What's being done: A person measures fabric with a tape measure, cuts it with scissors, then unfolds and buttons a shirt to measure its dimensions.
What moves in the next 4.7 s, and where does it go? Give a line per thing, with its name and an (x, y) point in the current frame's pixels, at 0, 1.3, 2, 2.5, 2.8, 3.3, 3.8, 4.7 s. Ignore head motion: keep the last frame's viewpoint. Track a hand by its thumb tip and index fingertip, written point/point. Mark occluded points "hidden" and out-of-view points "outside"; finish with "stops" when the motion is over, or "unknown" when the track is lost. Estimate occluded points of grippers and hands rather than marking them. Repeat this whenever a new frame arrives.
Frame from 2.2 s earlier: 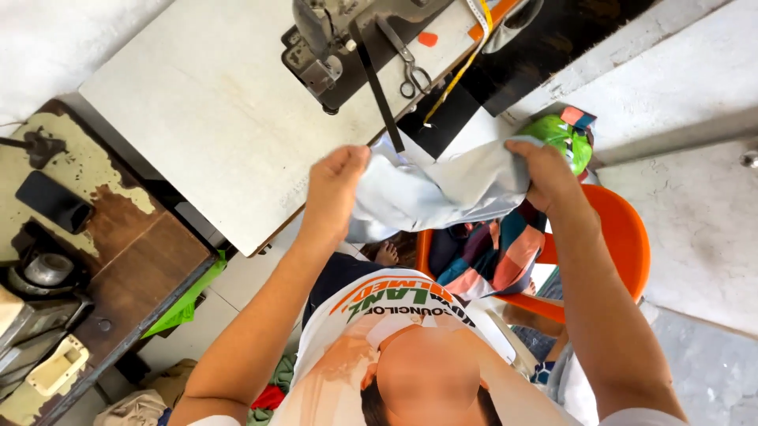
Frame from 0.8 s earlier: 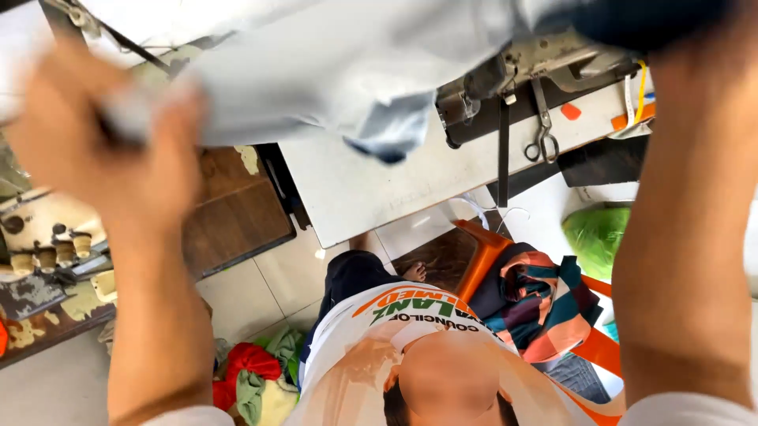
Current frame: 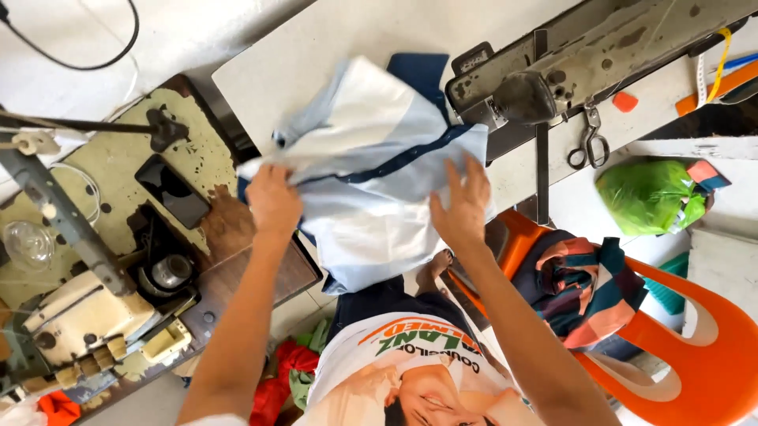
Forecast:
light blue and white striped shirt with navy collar: (373, 172) (529, 390) outside (363, 203) (373, 157) (373, 151) (386, 144) (355, 128)
left hand: (296, 186)/(288, 177) (452, 372)/(447, 372) outside unknown
right hand: (433, 197)/(450, 166) outside/(634, 408) outside (511, 205)/(516, 192) (442, 211)/(463, 181) (478, 210)/(503, 214) (502, 223)/(525, 221) (472, 227)/(478, 244)

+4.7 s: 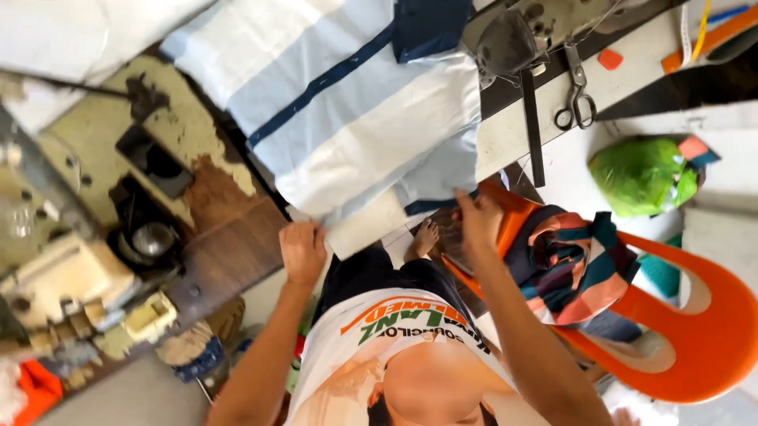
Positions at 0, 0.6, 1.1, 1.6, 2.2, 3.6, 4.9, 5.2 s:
light blue and white striped shirt with navy collar: (338, 89) (352, 120) (369, 111) (363, 116) (358, 113) (358, 95) stops
yellow tape measure: (696, 33) (696, 33) hidden hidden hidden hidden (549, 267) (518, 249)
left hand: (325, 229)/(319, 231) (349, 257)/(341, 262) (311, 83)/(296, 65) outside outside (272, 9)/outside (572, 279)/(559, 289) (429, 259)/(423, 261)
right hand: (459, 192)/(465, 209) (454, 222)/(451, 221) (433, 207)/(436, 212) (431, 205)/(433, 202) (410, 199)/(416, 223) (422, 214)/(418, 229) (601, 291)/(585, 292) (674, 301)/(657, 298)

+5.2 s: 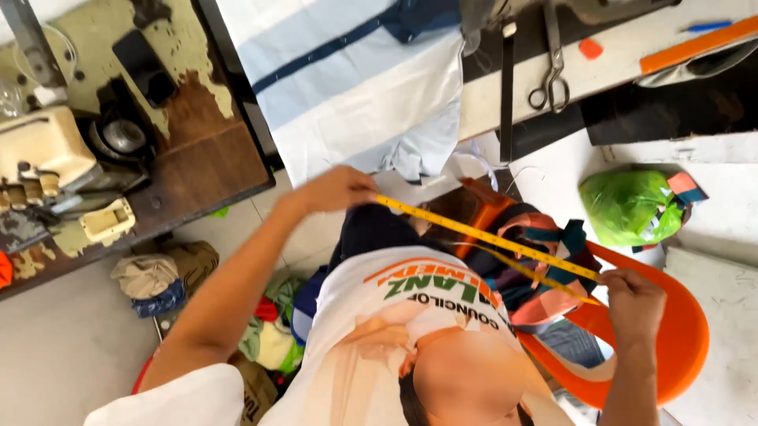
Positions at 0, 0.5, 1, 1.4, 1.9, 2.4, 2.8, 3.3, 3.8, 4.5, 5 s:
yellow tape measure: (486, 237) (439, 209) (357, 97) (322, 55) (313, 29) (312, 16) (314, 35) (317, 40) (323, 44) (322, 47) (330, 75)
left hand: (379, 199)/(375, 203) (386, 204)/(393, 205) (331, 70)/(332, 69) outside outside outside outside outside outside outside outside
right hand: (615, 287)/(599, 282) (464, 235)/(462, 213) (378, 123)/(377, 128) (365, 122)/(362, 134) (362, 119)/(360, 130) (367, 116)/(363, 130) (377, 147)/(377, 151) (400, 151)/(393, 166) (406, 159)/(406, 171) (402, 177)/(403, 170) (401, 190)/(404, 185)

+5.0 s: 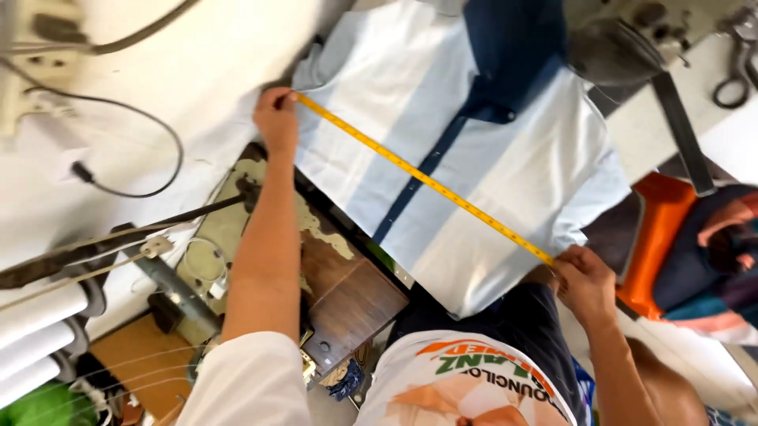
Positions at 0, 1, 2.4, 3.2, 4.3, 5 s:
light blue and white striped shirt with navy collar: (441, 148) (441, 148) (472, 116) (472, 95) (468, 108) (468, 108)
yellow tape measure: (424, 179) (412, 167) (587, 105) (506, 192) (392, 178) (409, 181)
left hand: (290, 94)/(288, 91) (292, 92)/(291, 87) (373, 27)/(367, 9) (359, 111)/(340, 90) (286, 113)/(291, 111) (290, 109)/(291, 106)
right hand: (555, 263)/(556, 255) (554, 253)/(562, 256) (681, 173)/(683, 157) (501, 208)/(490, 212) (506, 254)/(502, 265) (556, 249)/(546, 245)

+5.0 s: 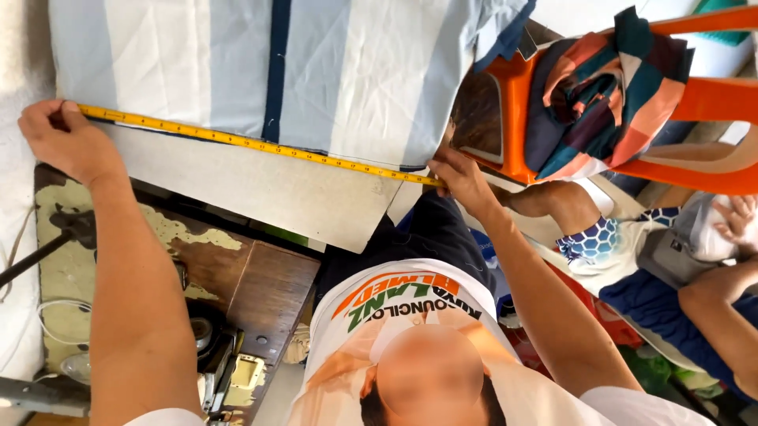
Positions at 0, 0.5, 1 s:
yellow tape measure: (261, 146) (260, 142) (398, 204)
left hand: (65, 107)/(61, 103) (58, 102)/(56, 103) outside
right hand: (431, 162)/(423, 160) (430, 163)/(433, 176) (472, 224)/(465, 216)

